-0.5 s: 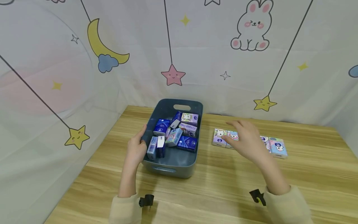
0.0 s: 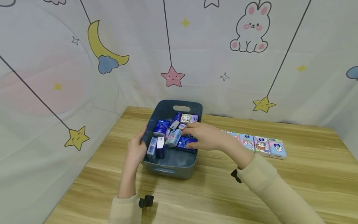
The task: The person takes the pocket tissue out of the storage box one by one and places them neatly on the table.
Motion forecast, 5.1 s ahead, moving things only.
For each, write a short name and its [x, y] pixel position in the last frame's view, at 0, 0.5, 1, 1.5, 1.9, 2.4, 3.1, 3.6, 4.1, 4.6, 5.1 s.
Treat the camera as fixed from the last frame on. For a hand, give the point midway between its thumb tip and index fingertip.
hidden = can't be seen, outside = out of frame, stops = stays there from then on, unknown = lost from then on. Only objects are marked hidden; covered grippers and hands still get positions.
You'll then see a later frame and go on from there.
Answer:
dark blue tissue pack: [186, 143] [182, 143] [179, 145] [179, 145] [178, 139] [184, 117] [217, 132] [216, 147] [216, 150] stops
right hand: [181, 140] [181, 143] [179, 145] [179, 146] [178, 142] [183, 120] [214, 132] [215, 141] stops

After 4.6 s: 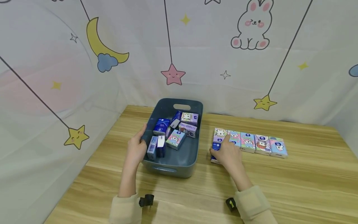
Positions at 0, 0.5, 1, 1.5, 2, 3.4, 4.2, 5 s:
pastel blue cartoon tissue pack: [176, 139] [176, 139] [176, 139] [176, 139] [176, 139] [173, 139] [178, 132] [220, 143]
right hand: [216, 141] [216, 141] [212, 138] [193, 132] [174, 135] [174, 142] [177, 130] [217, 141]

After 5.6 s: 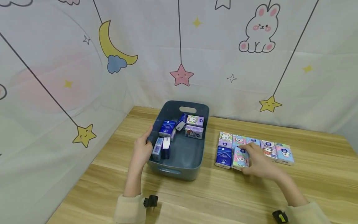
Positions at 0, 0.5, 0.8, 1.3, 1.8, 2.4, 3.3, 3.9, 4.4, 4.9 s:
purple cartoon tissue pack: [194, 131] [194, 131] [194, 131] [194, 131] [194, 131] [194, 131] [190, 130] [190, 129] [190, 122] [199, 118]
right hand: [235, 157] [235, 158] [234, 159] [232, 158] [226, 148] [198, 123] [187, 128] [190, 131] [192, 127] [198, 122]

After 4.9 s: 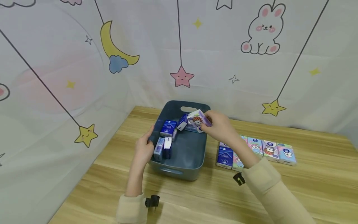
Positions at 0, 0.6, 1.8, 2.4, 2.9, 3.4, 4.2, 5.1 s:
purple cartoon tissue pack: [199, 121] [240, 141] [258, 162] stops
right hand: [199, 124] [237, 140] [258, 160] [257, 162] [256, 166] [248, 142] [174, 134] [162, 141]

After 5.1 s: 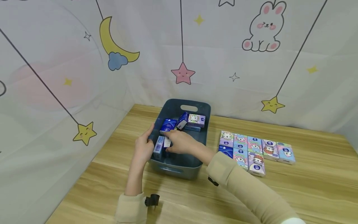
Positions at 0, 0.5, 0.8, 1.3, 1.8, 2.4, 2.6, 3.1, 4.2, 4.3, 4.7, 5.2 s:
dark blue tissue pack: [167, 144] [169, 141] [177, 134] [203, 126] [243, 141] [274, 160] [277, 163] [276, 166] [275, 166] stops
right hand: [161, 140] [164, 138] [173, 130] [200, 120] [241, 133] [269, 149] [272, 153] [270, 154] [269, 156] [270, 156] [271, 154] [249, 135]

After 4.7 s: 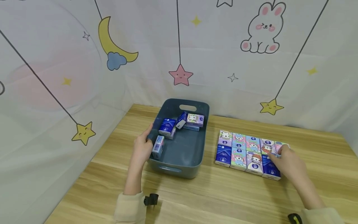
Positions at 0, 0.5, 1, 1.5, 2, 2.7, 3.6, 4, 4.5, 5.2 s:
light blue cartoon tissue pack: [158, 147] [158, 147] [158, 147] [158, 147] [158, 147] [156, 146] [161, 140] [179, 134] [207, 134] [255, 152]
right hand: [269, 154] [246, 136] [213, 127] [178, 133] [167, 143] [155, 147] [158, 139] [178, 130] [209, 130] [256, 152]

